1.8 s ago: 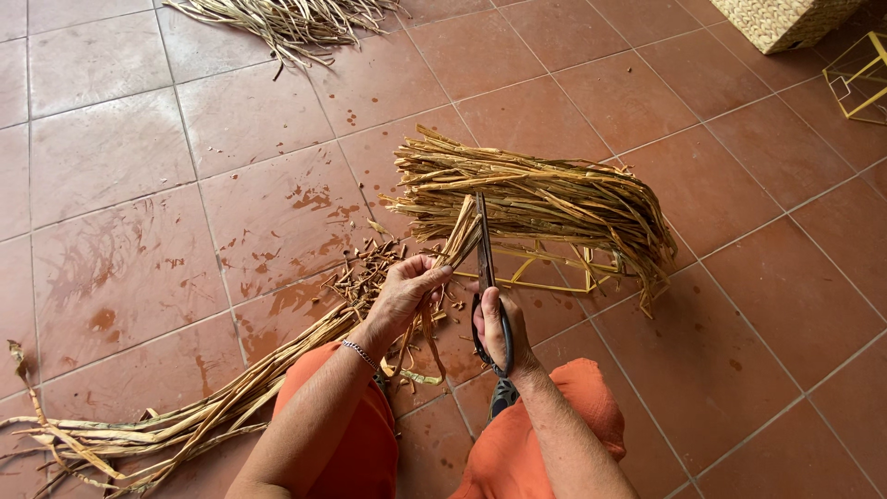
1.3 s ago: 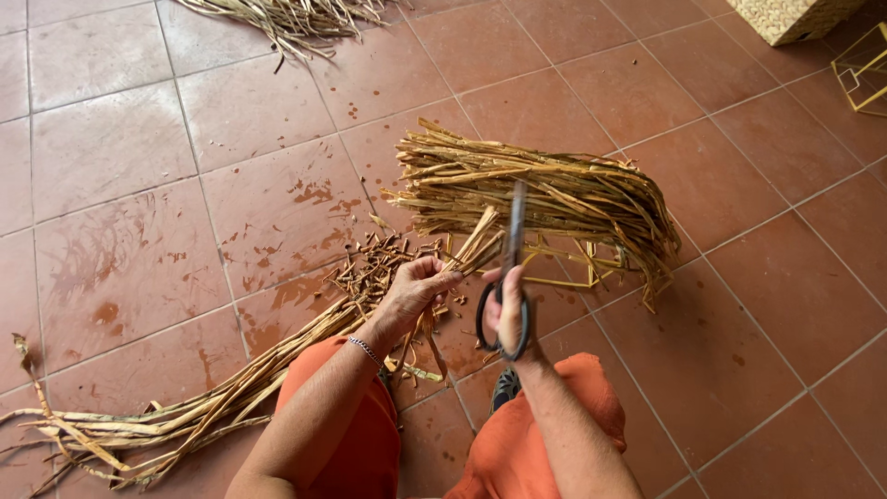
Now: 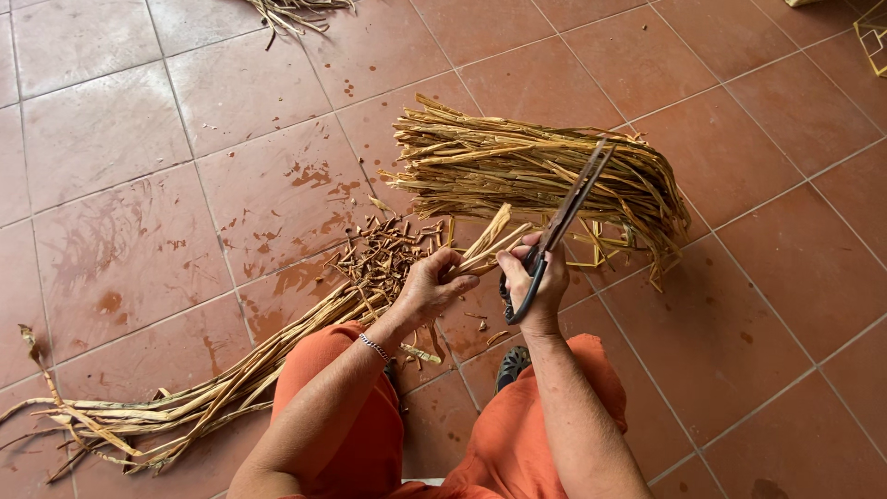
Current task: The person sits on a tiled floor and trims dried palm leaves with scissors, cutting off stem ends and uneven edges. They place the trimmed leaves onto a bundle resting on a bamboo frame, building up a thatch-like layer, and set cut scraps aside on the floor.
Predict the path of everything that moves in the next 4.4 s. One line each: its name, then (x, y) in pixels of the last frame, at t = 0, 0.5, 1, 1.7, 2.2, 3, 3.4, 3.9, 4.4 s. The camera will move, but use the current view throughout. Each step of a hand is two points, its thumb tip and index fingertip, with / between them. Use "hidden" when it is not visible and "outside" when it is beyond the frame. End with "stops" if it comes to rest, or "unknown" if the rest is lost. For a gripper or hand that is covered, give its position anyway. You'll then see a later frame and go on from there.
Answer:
large black-handled scissors: (553, 236) (566, 233) (557, 234) (546, 234) (545, 236) (476, 284) (464, 281) (463, 277) (464, 268)
small bunch of dried palm leaves: (443, 281) (437, 287) (442, 282) (437, 281) (439, 284) (408, 252) (397, 250) (399, 254) (412, 260)
left hand: (476, 280)/(464, 272) (465, 267)/(461, 266) (479, 277)/(483, 272) (470, 275)/(462, 258) (468, 281)/(469, 273) (412, 221)/(407, 224) (401, 214)/(400, 218) (406, 220)/(410, 223) (426, 234)/(429, 238)
right hand: (504, 252)/(527, 242) (510, 253)/(532, 237) (509, 255)/(523, 235) (496, 262)/(515, 242) (499, 265)/(516, 242) (465, 293)/(472, 278) (455, 308)/(473, 289) (451, 303)/(473, 283) (450, 298)/(480, 266)

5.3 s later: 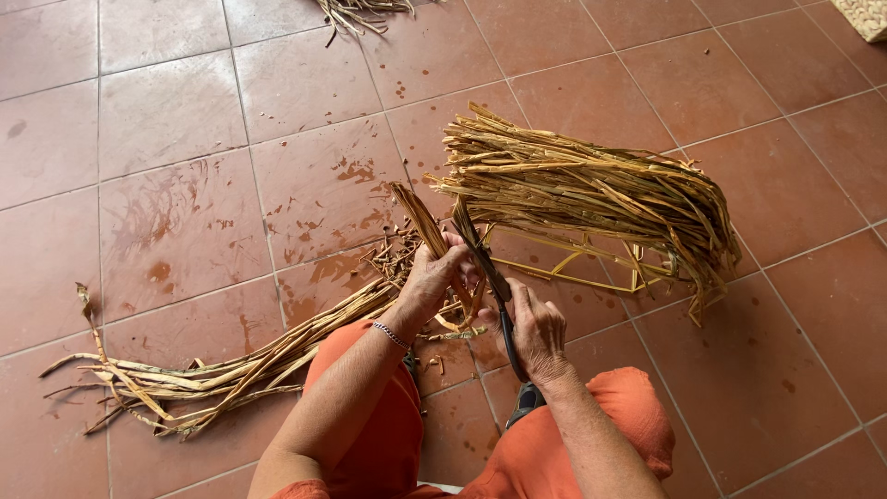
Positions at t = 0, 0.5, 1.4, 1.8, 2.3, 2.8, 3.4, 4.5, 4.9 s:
large black-handled scissors: (498, 286) (499, 288) (508, 285) (495, 291) (493, 296) (553, 263) (551, 267) (603, 259) (639, 276)
small bunch of dried palm leaves: (452, 274) (456, 276) (455, 278) (449, 273) (449, 275) (462, 289) (483, 299) (509, 291) (521, 323)
left hand: (467, 245)/(467, 249) (472, 250)/(470, 258) (489, 255)/(490, 258) (468, 249)/(467, 259) (470, 250)/(466, 263) (491, 273)/(498, 281) (506, 323)/(512, 284) (501, 327)/(505, 281) (459, 323)/(508, 335)
right hand: (481, 310)/(508, 282) (487, 307)/(505, 295) (509, 293)/(492, 301) (505, 304)/(478, 302) (497, 304)/(493, 327) (521, 275)/(526, 263) (513, 284)/(527, 265) (544, 279)/(561, 262) (581, 299)/(591, 281)

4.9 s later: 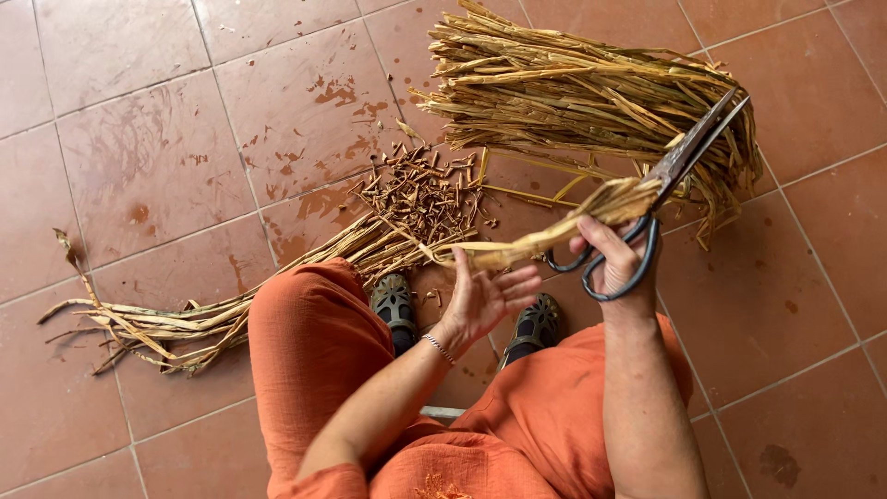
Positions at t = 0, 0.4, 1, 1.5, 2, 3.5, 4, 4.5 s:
large black-handled scissors: (654, 191) (728, 233) (761, 264) (707, 240) (565, 216) (529, 203) (549, 201) (505, 214)
small bunch of dried palm leaves: (520, 249) (558, 245) (544, 226) (491, 209) (393, 185) (414, 190) (410, 198) (411, 214)
left hand: (454, 252)/(506, 263) (436, 182)/(437, 183) (388, 141)/(393, 145) (328, 91)/(325, 84) (402, 130)/(393, 88) (445, 158)/(461, 157) (431, 152)/(447, 163) (408, 148)/(426, 159)
right hand: (586, 220)/(598, 199) (669, 252)/(688, 219) (702, 268)/(717, 253) (655, 252)/(666, 246) (555, 226)/(553, 197) (545, 205)/(510, 193) (547, 201)/(523, 211) (478, 248)/(521, 199)

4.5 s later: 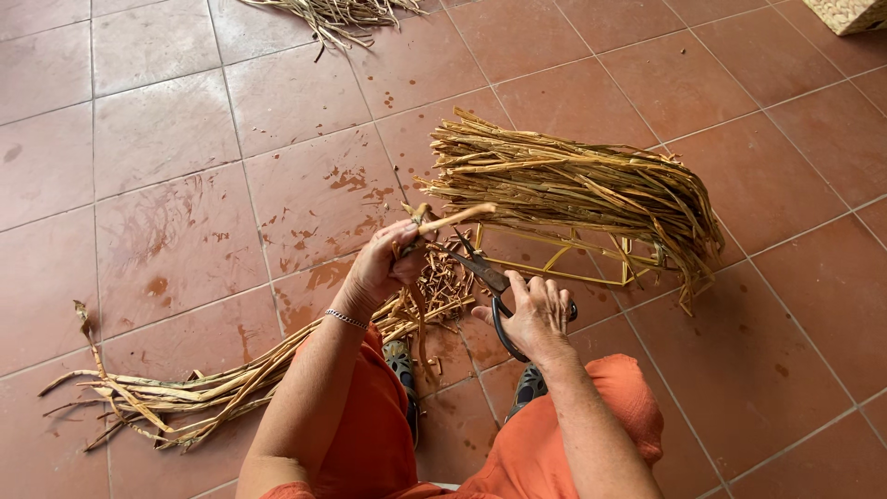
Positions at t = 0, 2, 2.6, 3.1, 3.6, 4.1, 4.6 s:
large black-handled scissors: (496, 283) (553, 339) (559, 381) (550, 366) (537, 359) (536, 343) (547, 335)
small bunch of dried palm leaves: (413, 281) hidden (564, 165) (571, 173) (544, 174) (551, 162) hidden
left hand: (411, 226)/(426, 236) (629, 7)/(630, 7) (653, 174)/(686, 163) (596, 201)/(607, 190) (471, 186)/(474, 178) (466, 170)/(479, 149) (355, 303)/(358, 301)
right hand: (473, 314)/(510, 269) (536, 354)/(563, 346) (547, 398)/(574, 382) (546, 391)/(571, 372) (529, 383)/(552, 357) (526, 365)/(549, 346) (531, 351)/(557, 334)

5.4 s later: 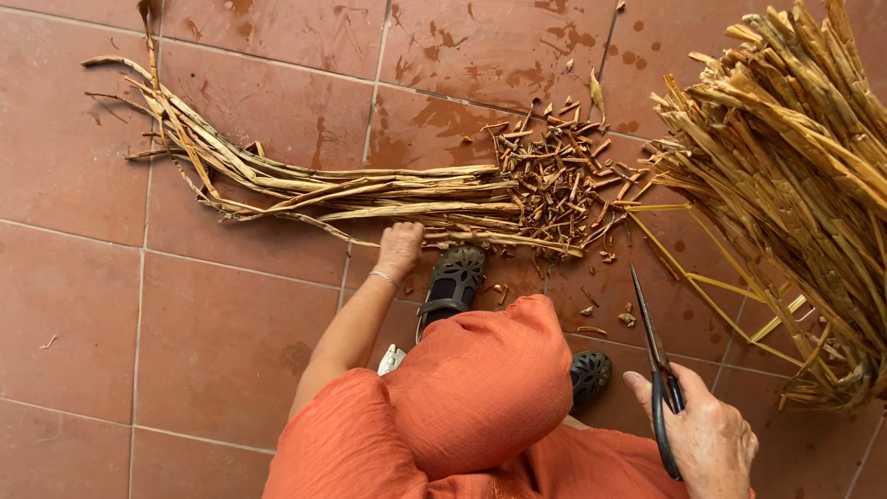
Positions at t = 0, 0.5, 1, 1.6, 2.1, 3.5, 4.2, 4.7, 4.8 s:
large black-handled scissors: (658, 367) (649, 362) (657, 357) (711, 368) (724, 408) (671, 419) (664, 407) (669, 398) (666, 397)
small bunch of dried palm leaves: (374, 245) (354, 249) (385, 233) (457, 253) (483, 302) (558, 362) stops
left hand: (417, 235)/(422, 228) (400, 233)/(403, 196) (438, 219)/(444, 206) (557, 254)/(556, 260) (635, 340)/(639, 333) (676, 368)/(663, 361) (669, 342)/(654, 348) (663, 352)/(644, 349) (660, 352)/(640, 351)
right hand: (632, 381)/(671, 369) (624, 378)/(666, 366) (630, 368)/(670, 354) (725, 404)/(691, 333) (725, 441)/(691, 375) (678, 442)/(666, 373) (666, 427)/(630, 389) (673, 432)/(641, 368) (676, 428)/(638, 371)

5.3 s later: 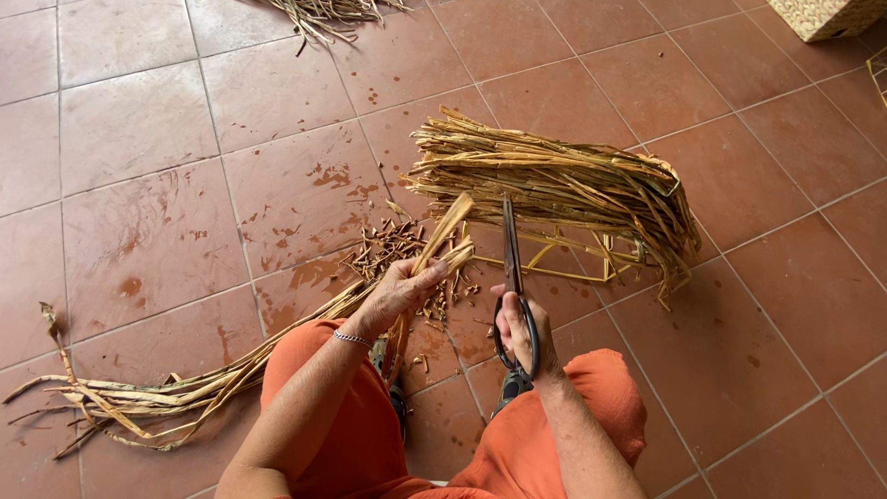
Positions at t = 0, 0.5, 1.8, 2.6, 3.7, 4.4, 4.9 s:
large black-handled scissors: (514, 288) (532, 272) (508, 282) (511, 278) (587, 269) (635, 300) (620, 287)
small bunch of dried palm leaves: (406, 316) (441, 316) (417, 303) (418, 300) (444, 285) (459, 290) (390, 298)
left hand: (441, 263)/(439, 282) (464, 286)/(468, 287) (451, 279)/(450, 281) (451, 281)/(448, 284) (453, 327)/(475, 333) (307, 239)/(320, 236) (281, 201)/(294, 201)
right hand: (512, 298)/(495, 297) (491, 290)/(507, 272) (513, 293)/(491, 298) (519, 285)/(491, 287) (536, 266)/(551, 258) (599, 308)/(605, 291) (590, 302)/(606, 304)

